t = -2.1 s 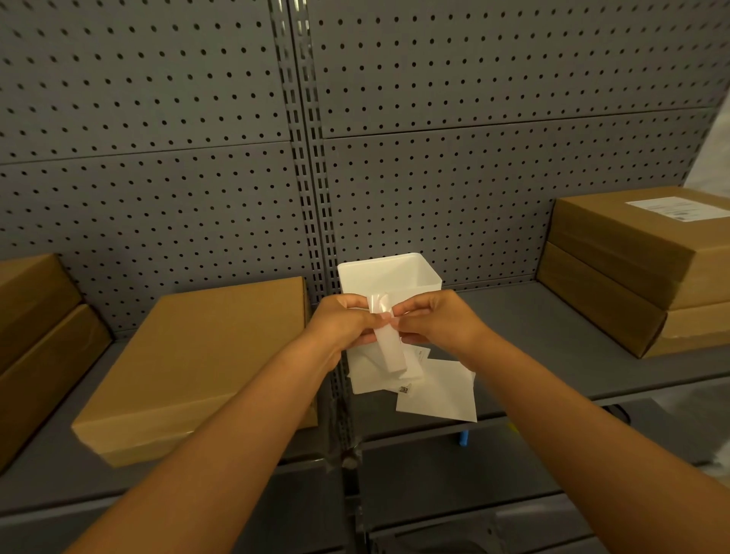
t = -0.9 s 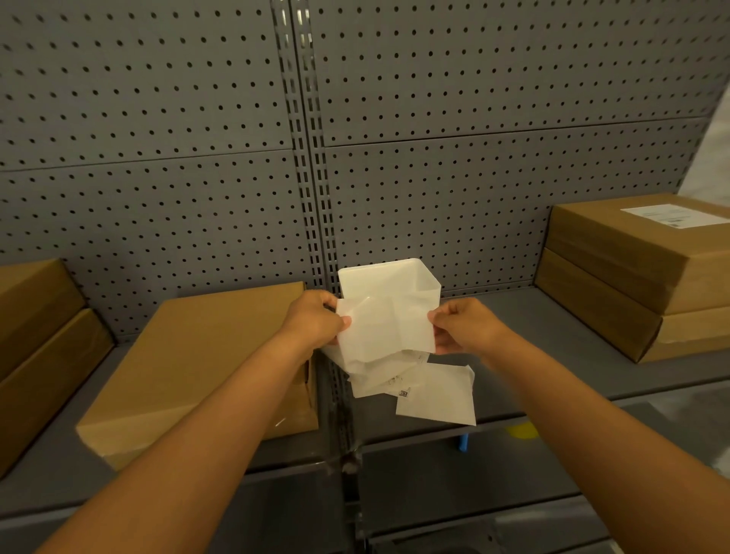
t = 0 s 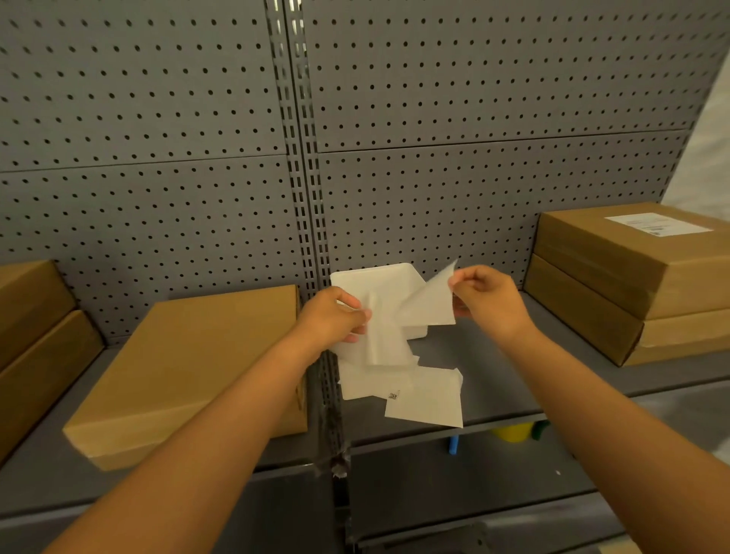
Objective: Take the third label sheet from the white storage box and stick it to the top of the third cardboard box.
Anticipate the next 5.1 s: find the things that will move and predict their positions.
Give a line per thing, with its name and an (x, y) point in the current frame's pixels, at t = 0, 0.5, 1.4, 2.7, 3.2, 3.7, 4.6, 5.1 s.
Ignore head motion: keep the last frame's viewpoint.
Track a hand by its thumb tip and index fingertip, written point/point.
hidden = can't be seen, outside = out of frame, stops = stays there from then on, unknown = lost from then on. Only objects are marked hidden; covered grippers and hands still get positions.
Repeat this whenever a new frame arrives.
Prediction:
white printed shipping label: (432, 302) (387, 283) (288, 292) (177, 304) (204, 325) (208, 329) stops
white label backing sheet: (376, 335) (367, 348) stops
left hand: (369, 312)/(360, 308) (377, 271)/(383, 275) (250, 277)/(261, 279) (141, 298)/(147, 296) (173, 322)/(171, 322) (180, 325)/(171, 327) (188, 331)/(178, 332) (188, 332)/(170, 333)
right hand: (455, 279)/(451, 284) (394, 277)/(393, 279) (316, 277)/(331, 274) (216, 287)/(218, 295) (242, 317)/(244, 319) (247, 319)/(248, 322) (248, 321)/(252, 322) (245, 323)/(257, 319)

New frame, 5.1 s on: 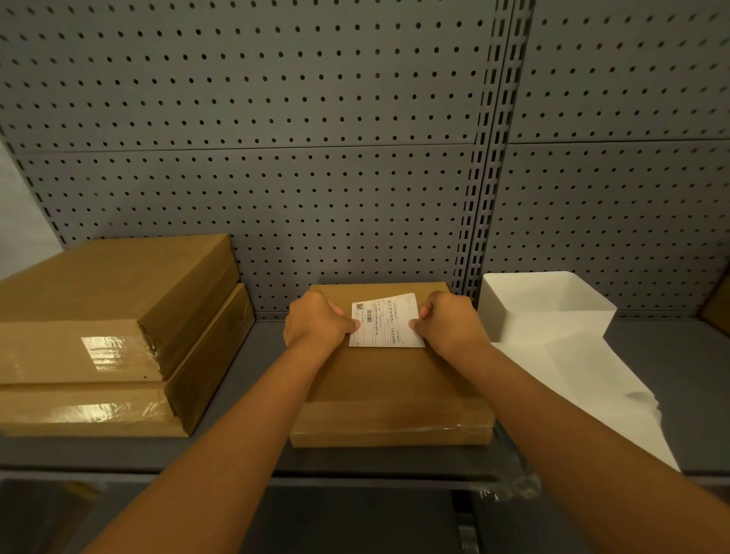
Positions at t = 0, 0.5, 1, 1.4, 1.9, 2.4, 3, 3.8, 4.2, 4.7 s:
left hand: (360, 320)/(347, 320) (377, 331)/(377, 313) (365, 346)/(367, 334) (369, 341)/(374, 327) (365, 324)/(363, 324) (366, 316)/(371, 309) (371, 319)/(375, 303) (361, 339)/(371, 319) (359, 349)/(365, 330) (377, 360)/(385, 344)
right hand: (412, 318)/(424, 316) (389, 333)/(386, 315) (414, 340)/(403, 333) (415, 342)/(406, 337) (411, 329)/(405, 317) (385, 323)/(377, 311) (388, 322)/(386, 315) (395, 341)/(387, 318) (412, 346)/(402, 322) (392, 363)/(380, 337)

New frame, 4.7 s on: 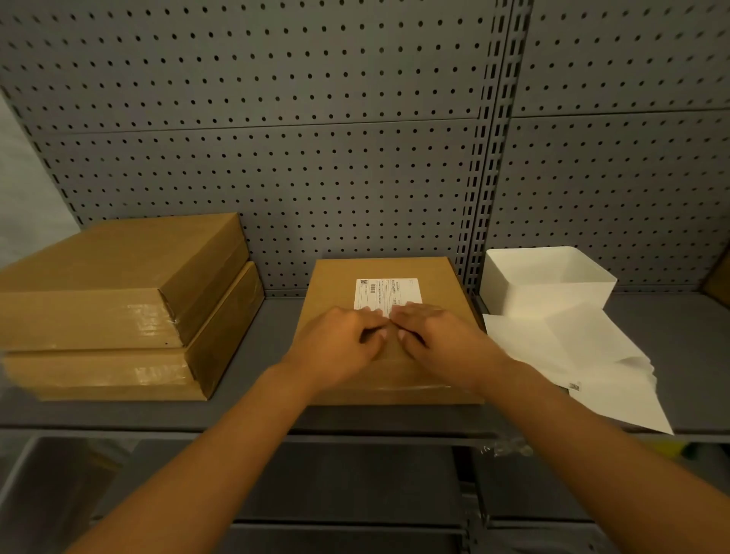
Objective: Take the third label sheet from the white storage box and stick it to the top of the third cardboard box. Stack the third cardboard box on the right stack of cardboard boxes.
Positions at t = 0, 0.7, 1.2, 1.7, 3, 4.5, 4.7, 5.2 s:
white printed shipping label: (387, 296) (387, 296) (387, 296) (387, 296) (386, 291) outside outside outside
flat brown cardboard box: (389, 334) (389, 334) (389, 334) (389, 334) (385, 320) (644, 169) (704, 154) outside
left hand: (382, 327)/(390, 314) (380, 299)/(381, 276) (368, 288)/(369, 269) (355, 286)/(353, 262) (326, 299)/(321, 304) (655, 171)/(593, 145) outside/(664, 123) outside
right hand: (397, 330)/(386, 308) (395, 299)/(394, 284) (397, 289)/(396, 275) (426, 282)/(427, 272) (440, 301)/(450, 296) outside outside outside

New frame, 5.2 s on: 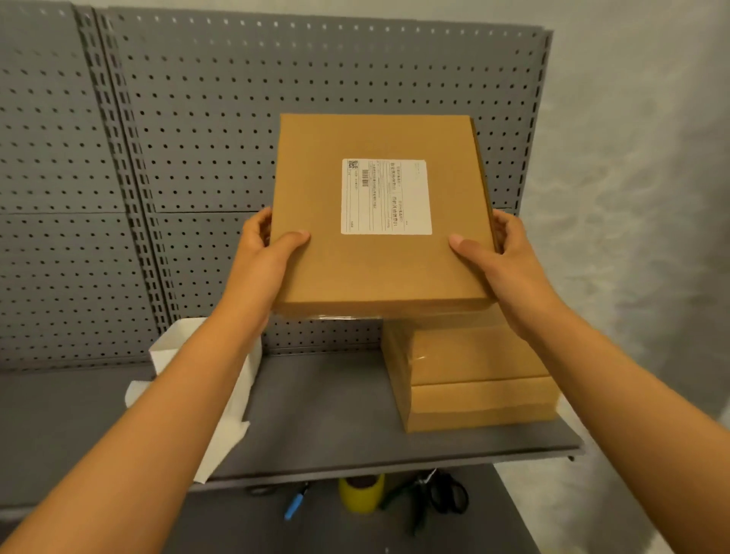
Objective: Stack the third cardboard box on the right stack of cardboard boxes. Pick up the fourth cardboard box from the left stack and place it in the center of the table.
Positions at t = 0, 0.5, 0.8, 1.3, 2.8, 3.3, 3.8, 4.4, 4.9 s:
white printed shipping label: (386, 196) (497, 223) (489, 235) (483, 246) (452, 247) hidden hidden hidden hidden
flat brown cardboard box: (383, 216) (462, 247) (457, 267) (453, 282) (454, 264) stops
left hand: (300, 227)/(277, 207) (427, 248)/(403, 231) (429, 256)/(399, 243) (429, 253)/(407, 256) (189, 320)/(194, 282) (54, 340)/(66, 297) outside outside outside
right hand: (451, 233)/(484, 207) (558, 256)/(572, 237) (554, 259)/(552, 243) (544, 250)/(545, 245) (265, 320)/(254, 282) (147, 332)/(138, 295) (39, 338)/(33, 301) outside outside

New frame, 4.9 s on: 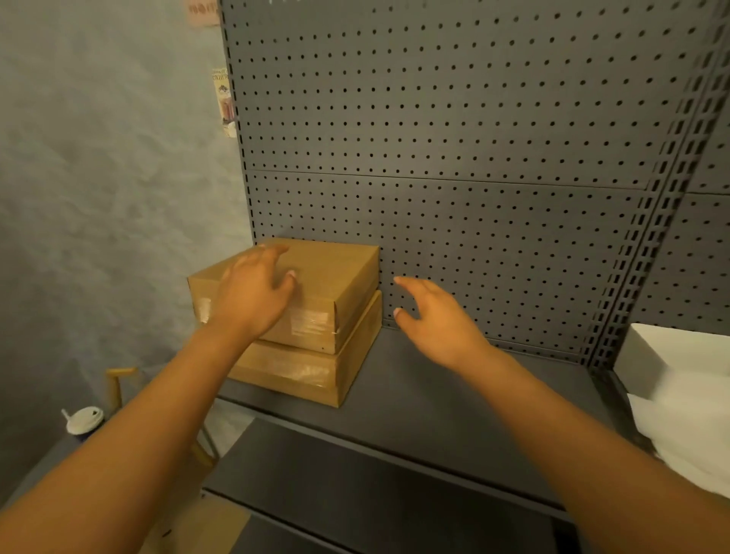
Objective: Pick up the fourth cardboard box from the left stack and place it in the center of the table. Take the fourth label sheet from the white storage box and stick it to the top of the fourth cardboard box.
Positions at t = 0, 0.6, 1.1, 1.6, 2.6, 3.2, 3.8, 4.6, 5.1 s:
white label backing sheet: (688, 427) (688, 427) (688, 427) (688, 427) (688, 427) (688, 427) (688, 427) outside outside
flat brown cardboard box: (294, 290) (293, 291) (310, 262) (436, 234) (523, 386) (523, 383) (534, 382) stops
left hand: (290, 270)/(283, 243) (223, 266)/(225, 269) (241, 251)/(241, 250) (360, 238)/(335, 220) (476, 352)/(445, 343) (472, 353)/(441, 347) (548, 353)/(538, 328) outside outside
right hand: (395, 306)/(395, 273) (326, 276)/(340, 290) (351, 277)/(381, 264) (506, 258)/(545, 244) (595, 382)/(619, 383) (588, 375)/(601, 376) (713, 405)/(724, 389) outside outside

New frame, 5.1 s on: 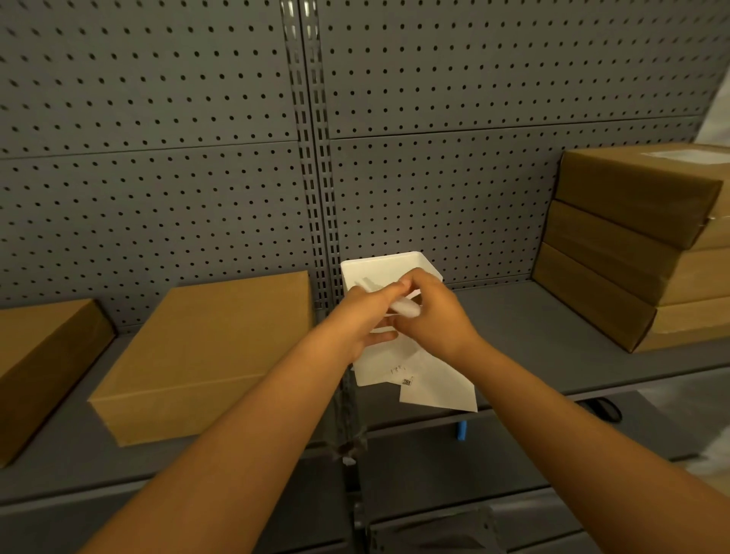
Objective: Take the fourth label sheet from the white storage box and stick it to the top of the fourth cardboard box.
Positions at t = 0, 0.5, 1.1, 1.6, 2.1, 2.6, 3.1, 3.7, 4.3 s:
white label backing sheet: (394, 308) (375, 316) (392, 311) (380, 328) (366, 339) (363, 331) (371, 325) (365, 330) (356, 334)
left hand: (410, 282)/(404, 293) (353, 308)/(363, 284) (375, 317)/(350, 284) (393, 285)/(389, 295) (362, 297)/(365, 298) (365, 300)/(361, 299) (367, 301)/(363, 301) (362, 312)/(356, 291) (362, 310)/(355, 292)
right hand: (392, 312)/(395, 293) (414, 315)/(404, 306) (412, 304)/(418, 300) (385, 295)/(387, 291) (373, 305)/(366, 297) (364, 303)/(375, 298) (370, 298)/(389, 285) (370, 300)/(389, 310) (356, 307)/(368, 315)

